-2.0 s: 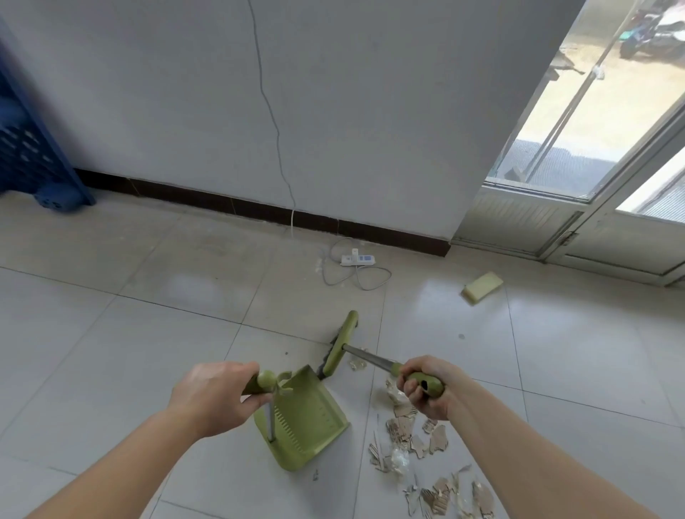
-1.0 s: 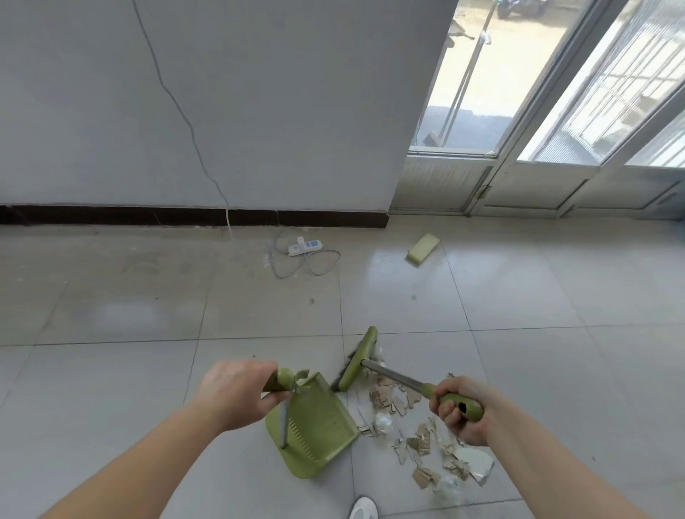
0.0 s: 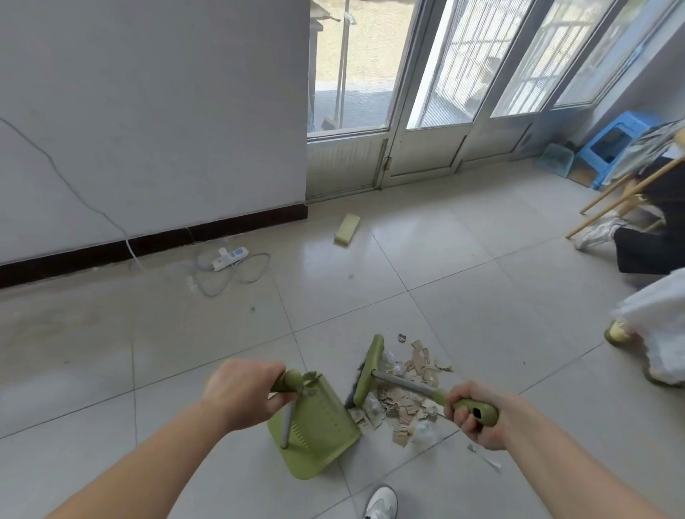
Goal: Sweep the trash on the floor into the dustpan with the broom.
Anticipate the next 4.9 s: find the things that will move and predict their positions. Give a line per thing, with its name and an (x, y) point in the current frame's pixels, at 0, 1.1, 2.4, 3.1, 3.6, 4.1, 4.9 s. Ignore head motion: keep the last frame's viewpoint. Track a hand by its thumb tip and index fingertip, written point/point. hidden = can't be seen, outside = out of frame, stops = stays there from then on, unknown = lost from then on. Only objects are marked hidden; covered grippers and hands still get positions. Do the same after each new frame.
green broom with metal handle: (400, 382) (427, 325) (433, 310) (446, 294) (462, 293) (459, 317) (456, 319)
green long-handled dustpan: (314, 428) (358, 354) (361, 294) (377, 285) (396, 272) (391, 278) (378, 288)
pile of cardboard and plastic scraps: (407, 401) (428, 381) (415, 358) (421, 358) (423, 362) (418, 369) (413, 376)
left hand: (297, 386)/(272, 384) (349, 308)/(327, 304) (368, 259)/(352, 249) (389, 247)/(374, 237) (408, 240)/(394, 230) (402, 245)/(389, 232) (395, 252)/(380, 240)
right hand: (447, 411)/(451, 408) (459, 349)/(460, 349) (453, 342)/(451, 340) (462, 324)/(459, 323) (472, 319)/(470, 317) (466, 344)/(469, 342) (466, 355)/(466, 352)

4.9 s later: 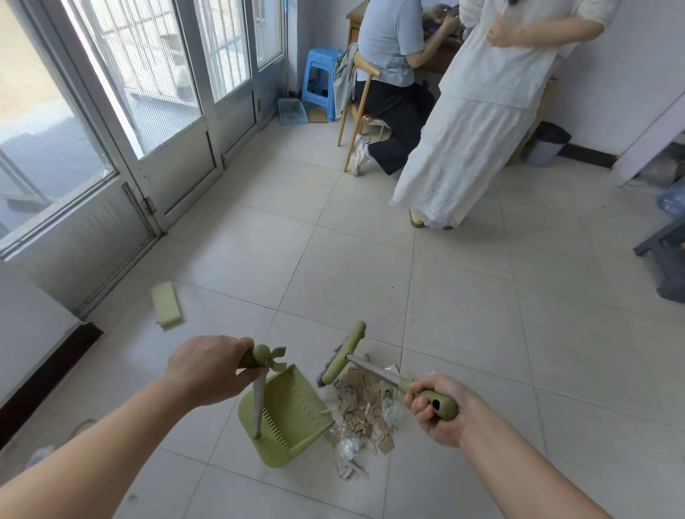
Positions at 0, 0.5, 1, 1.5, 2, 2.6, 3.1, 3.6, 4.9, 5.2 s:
green broom with metal handle: (374, 369) (388, 404) (441, 433) (485, 439) (479, 444) (442, 442) (420, 447) (413, 423) (370, 475) (379, 475)
green long-handled dustpan: (285, 416) (301, 477) outside outside outside outside outside outside (286, 511) (287, 513)
pile of cardboard and plastic scraps: (362, 414) (373, 429) (373, 429) (373, 429) (373, 429) (373, 429) (350, 432) (344, 430) (323, 474) (317, 475)
left hand: (268, 360)/(240, 361) (274, 399)/(244, 398) (287, 459)/(252, 467) (291, 483)/(254, 489) (279, 494)/(239, 499) (274, 480)/(241, 476) (277, 478)/(246, 477) (264, 490)/(227, 494) (261, 466)/(227, 470) (263, 469)/(228, 471)
right hand: (408, 396)/(408, 396) (432, 448)/(436, 448) (484, 489)/(472, 478) (530, 508)/(509, 480) (511, 506)/(506, 497) (481, 510)/(475, 502) outside/(456, 491) (468, 496)/(459, 482) outside/(460, 513) outside/(466, 515)

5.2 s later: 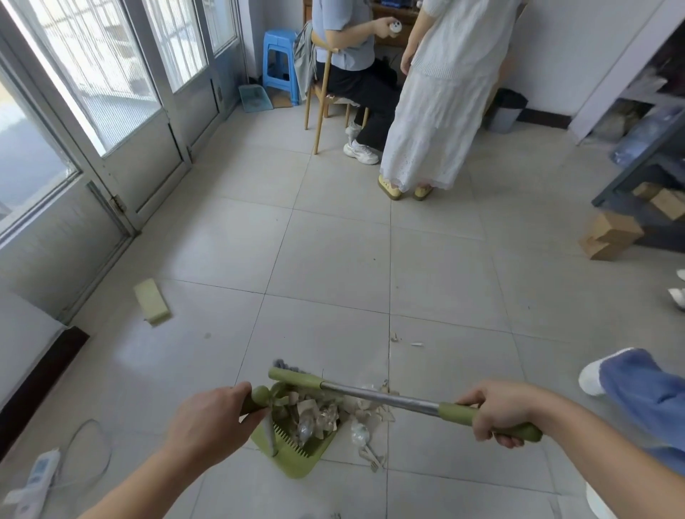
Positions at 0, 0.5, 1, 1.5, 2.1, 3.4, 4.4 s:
green broom with metal handle: (375, 396) (392, 385) (367, 416) (386, 440) (467, 462) (413, 487) (311, 428)
green long-handled dustpan: (296, 433) (287, 438) (285, 439) (284, 464) outside (312, 505) (255, 503)
pile of cardboard and plastic scraps: (321, 417) (316, 418) (308, 427) (304, 455) (322, 507) (323, 485) (275, 488)
left hand: (270, 401)/(239, 407) (264, 406)/(234, 408) (260, 402)/(229, 409) (254, 423)/(217, 432) (266, 482)/(234, 481) (273, 465)/(242, 467) (200, 490)/(166, 484)
right hand: (480, 435)/(452, 416) (450, 427)/(441, 423) (441, 460)/(433, 453) (501, 504)/(468, 473) outside outside (368, 485)/(363, 474)

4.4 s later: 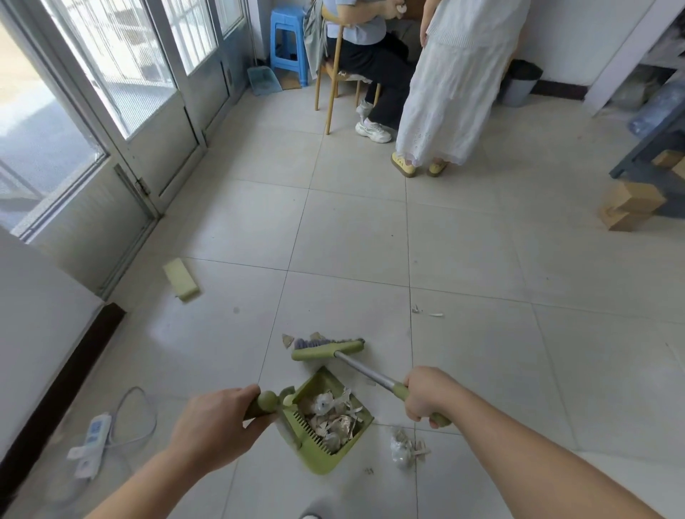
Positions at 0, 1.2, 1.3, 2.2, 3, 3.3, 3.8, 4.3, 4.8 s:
green broom with metal handle: (362, 368) (323, 347) (315, 351) (392, 376) (459, 371) (454, 360) (431, 399) (445, 406) (476, 437)
green long-handled dustpan: (324, 424) (299, 432) (290, 436) (282, 441) (346, 422) (356, 414) (369, 407) (363, 413) (356, 480)
pile of cardboard and plastic scraps: (334, 419) (307, 425) (299, 429) (292, 435) (355, 418) (367, 408) (376, 400) (370, 407) (365, 473)
left hand: (277, 411)/(244, 410) (240, 428)/(205, 430) (230, 437)/(193, 440) (241, 425)/(207, 428) (310, 393)/(283, 392) (324, 389)/(296, 389) (335, 387)/(305, 388) (331, 388)/(302, 387) (313, 442)/(281, 440)
right hand: (421, 412)/(413, 406) (382, 385)/(373, 373) (372, 386)/(365, 375) (495, 386)/(479, 396) (585, 430)/(539, 396) (510, 408)/(509, 406) (491, 426)/(489, 433) (534, 434)/(524, 438) (552, 479)/(548, 486)

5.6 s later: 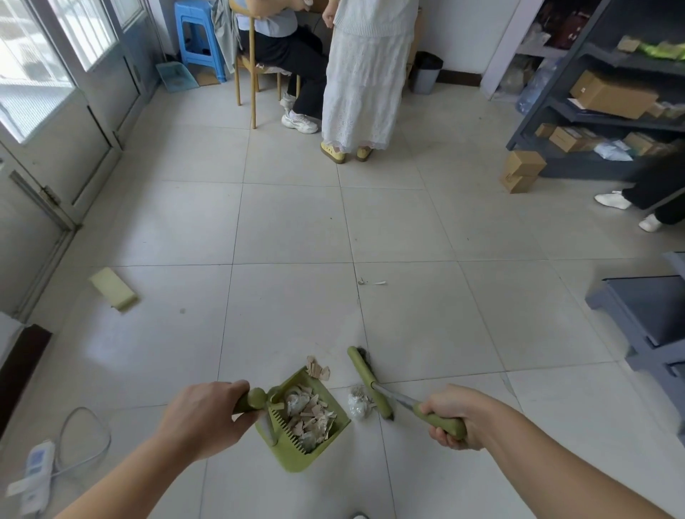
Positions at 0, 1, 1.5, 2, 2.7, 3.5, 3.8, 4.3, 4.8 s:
green broom with metal handle: (396, 397) (355, 341) (344, 355) (370, 352) (412, 297) (416, 237) (397, 233) (391, 248) (406, 251)
green long-handled dustpan: (301, 423) (292, 393) (295, 388) (319, 381) (350, 323) (348, 250) (345, 245) (349, 253) (349, 262)
pile of cardboard and plastic scraps: (307, 416) (298, 381) (299, 379) (323, 375) (354, 317) (352, 246) (349, 241) (352, 250) (351, 260)
left hand: (264, 402)/(237, 405) (257, 380)/(224, 387) (257, 374)/(224, 384) (283, 349)/(257, 357) (321, 294)/(297, 300) (328, 235)/(308, 238) (328, 230)/(308, 233) (332, 234)/(314, 237) (330, 244)/(311, 247)
right hand: (429, 418)/(432, 423) (402, 356)/(399, 362) (393, 360)/(396, 365) (422, 352)/(424, 356) (463, 302)/(461, 312) (439, 245)/(442, 248) (420, 244)/(422, 243) (426, 251)/(430, 256) (462, 241)/(461, 252)

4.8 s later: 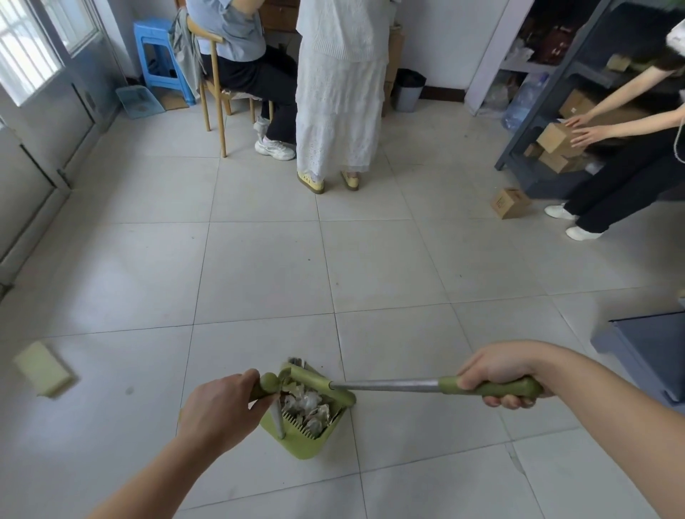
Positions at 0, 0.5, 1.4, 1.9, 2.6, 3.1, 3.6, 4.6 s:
green broom with metal handle: (385, 385) (371, 387) (351, 460) (372, 474) (437, 364) (465, 316) (507, 277) (566, 182)
green long-handled dustpan: (304, 414) (285, 444) (273, 500) outside (345, 425) (371, 367) (430, 323) (510, 217)
pile of cardboard and plastic scraps: (307, 409) (290, 437) (279, 494) (293, 518) (356, 415) (382, 360) (439, 316) (515, 212)
left hand: (278, 386)/(249, 393) (250, 420)/(218, 430) (240, 455)/(204, 469) (243, 466)/(203, 475) (323, 343)/(285, 347) (366, 277)/(334, 277) (429, 234)/(399, 234) (508, 150)/(483, 154)
right hand: (464, 384)/(461, 386) (417, 404)/(423, 411) (415, 453)/(421, 458) (465, 449)/(470, 459) (554, 357)/(519, 350) (576, 307)/(544, 311) (614, 260)/(580, 269) (636, 163)/(609, 179)

